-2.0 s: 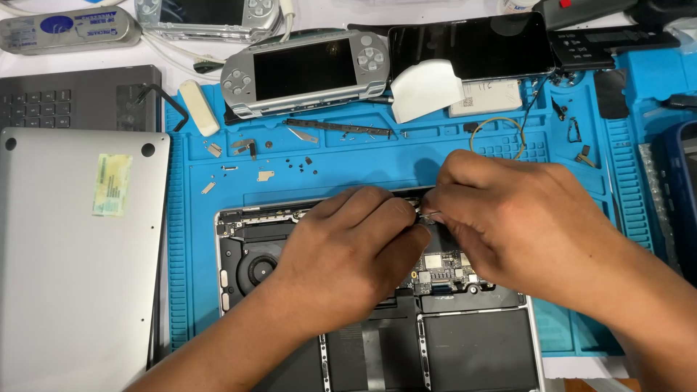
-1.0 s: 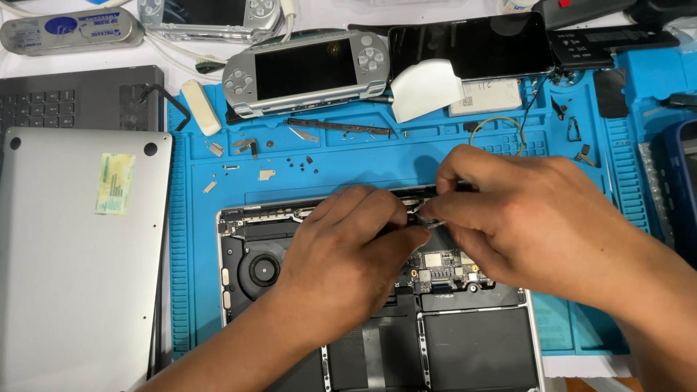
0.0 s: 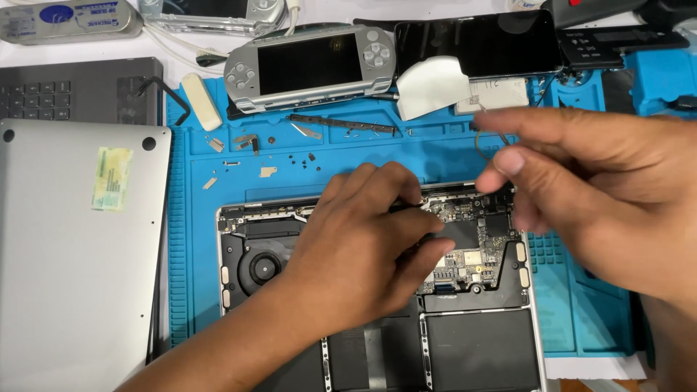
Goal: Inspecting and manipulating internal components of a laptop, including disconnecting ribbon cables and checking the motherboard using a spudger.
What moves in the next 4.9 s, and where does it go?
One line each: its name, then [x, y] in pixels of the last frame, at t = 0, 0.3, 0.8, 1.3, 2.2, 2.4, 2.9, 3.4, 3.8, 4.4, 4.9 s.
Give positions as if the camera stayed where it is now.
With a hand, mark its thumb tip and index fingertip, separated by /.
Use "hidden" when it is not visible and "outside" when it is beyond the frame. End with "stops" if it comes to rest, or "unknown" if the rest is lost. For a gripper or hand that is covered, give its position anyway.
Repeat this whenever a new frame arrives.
black-handled metal pry tool: hidden [467, 219] [577, 126] [576, 199] [549, 199] [550, 200] stops
left hand: [447, 247]/[436, 232] [439, 227]/[427, 230] [426, 227]/[418, 223] [430, 227]/[418, 224] [409, 233]/[428, 213] [412, 233]/[419, 228] [414, 237]/[424, 220] [415, 234]/[425, 218] [415, 232]/[421, 223] [417, 233]/[424, 217] [414, 237]/[426, 216]
right hand: [504, 151]/[484, 113] [542, 207]/[493, 129] [508, 169]/[512, 210] [485, 204]/[475, 203] [466, 205]/[466, 208] [468, 204]/[469, 206] [465, 204]/[465, 207] [466, 203]/[467, 205] [467, 204]/[466, 204] [469, 204]/[470, 208] [467, 208]/[466, 210]

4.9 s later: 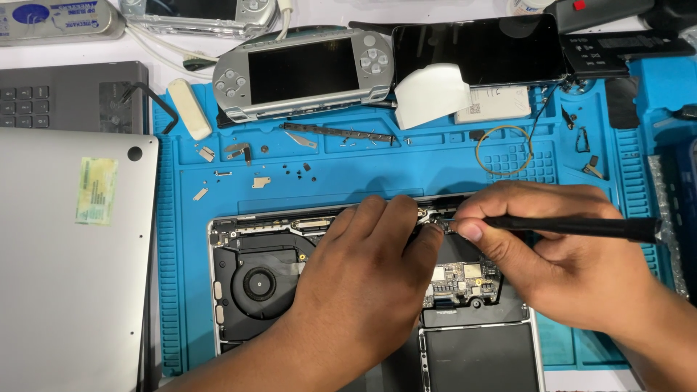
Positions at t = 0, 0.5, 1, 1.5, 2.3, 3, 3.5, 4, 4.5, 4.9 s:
black-handled metal pry tool: [551, 225] [553, 221] [552, 221] [552, 222] [551, 232] [578, 205] [550, 265] [549, 264] [547, 269] [548, 270]
right hand: [467, 226]/[466, 227] [465, 222]/[468, 225] [464, 224]/[464, 225] [465, 223]/[465, 224] [464, 227]/[463, 223] [484, 213]/[474, 193] [468, 239]/[488, 245] [465, 229]/[493, 248] stops

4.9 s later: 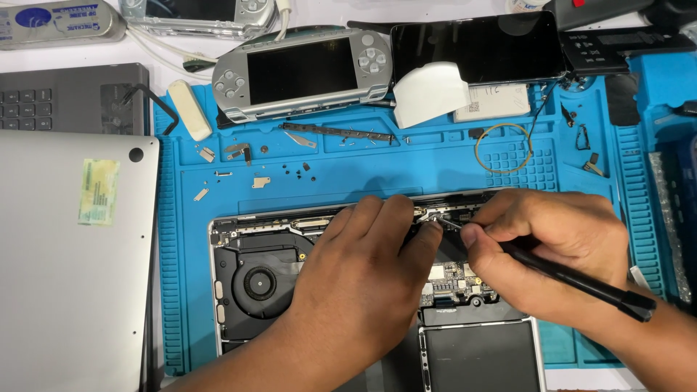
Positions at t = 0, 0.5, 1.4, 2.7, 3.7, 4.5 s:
left hand: [406, 252]/[421, 232] [409, 252]/[428, 225] [418, 247]/[420, 237] [432, 242]/[425, 232] [427, 246]/[429, 222] [419, 250]/[427, 226]

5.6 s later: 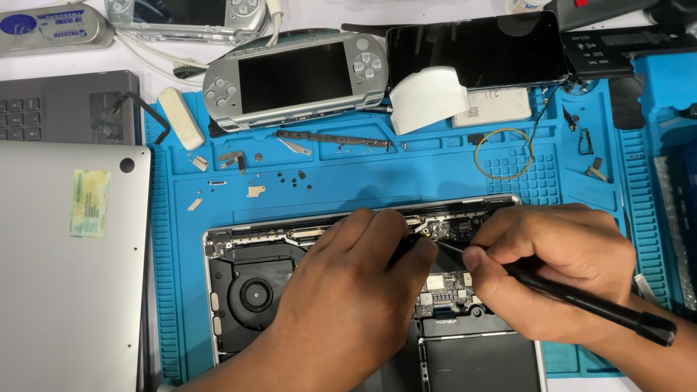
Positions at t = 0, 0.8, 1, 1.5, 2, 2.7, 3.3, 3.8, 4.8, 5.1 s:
black-handled metal pry tool: [558, 290] [554, 290] [554, 290] [553, 291] [557, 288] [563, 286] [640, 200] [693, 194] outside outside
left hand: [414, 264]/[420, 248] [427, 257]/[417, 247] [428, 256]/[416, 248] [423, 258]/[412, 253] [428, 257]/[416, 250] [425, 260]/[418, 250] [413, 264]/[426, 246] [418, 274]/[431, 236] [482, 270]/[500, 233] [483, 277]/[494, 235]
right hand: [462, 248]/[496, 272] [464, 245]/[494, 269] [464, 245]/[494, 269] [464, 246]/[494, 267] [465, 243]/[495, 267] [467, 240]/[497, 266] [615, 176]/[647, 179] [629, 153]/[643, 158] outside/[643, 136] outside/[634, 136]

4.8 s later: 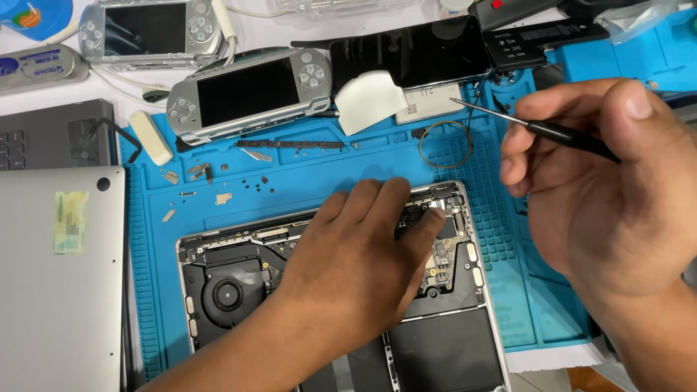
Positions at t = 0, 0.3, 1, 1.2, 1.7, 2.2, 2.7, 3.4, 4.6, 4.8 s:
black-handled metal pry tool: [583, 142] [584, 147] [581, 148] [578, 149] [582, 150] [574, 153] [578, 152] [582, 156] [588, 157] [588, 159]
left hand: [427, 249]/[437, 212] [423, 253]/[429, 214] [448, 272]/[447, 216] [445, 268]/[445, 216] [436, 269]/[441, 217] [441, 260]/[451, 210] [430, 266]/[445, 218] [411, 274]/[436, 225] [421, 269]/[448, 221] [431, 271]/[459, 219]
right hand: [622, 97]/[530, 110] [610, 102]/[525, 112] [610, 105]/[521, 114] [600, 106]/[518, 117] [608, 105]/[521, 117] [588, 112]/[514, 120] [596, 110]/[518, 123] [599, 113]/[518, 122] stops

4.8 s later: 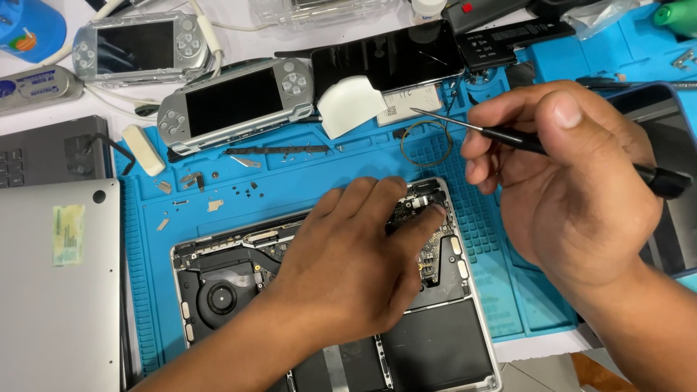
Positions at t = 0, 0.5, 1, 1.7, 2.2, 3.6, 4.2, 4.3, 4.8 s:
black-handled metal pry tool: [548, 147] [544, 146] [544, 145] [547, 155] [581, 232] [458, 300] [463, 310] [463, 315] [447, 320]
left hand: [414, 263]/[438, 212] [420, 280]/[444, 219] [417, 271]/[445, 223] [412, 285]/[441, 219] [357, 317]/[382, 276] [376, 330]/[380, 292] [376, 306]/[379, 289] stops
right hand: [554, 107]/[483, 117] [549, 106]/[478, 118] [555, 102]/[479, 114] [555, 118]/[489, 119] [603, 187]/[538, 171] [424, 318]/[410, 285] [429, 321]/[415, 287] [430, 322]/[411, 287] [418, 325]/[404, 293]

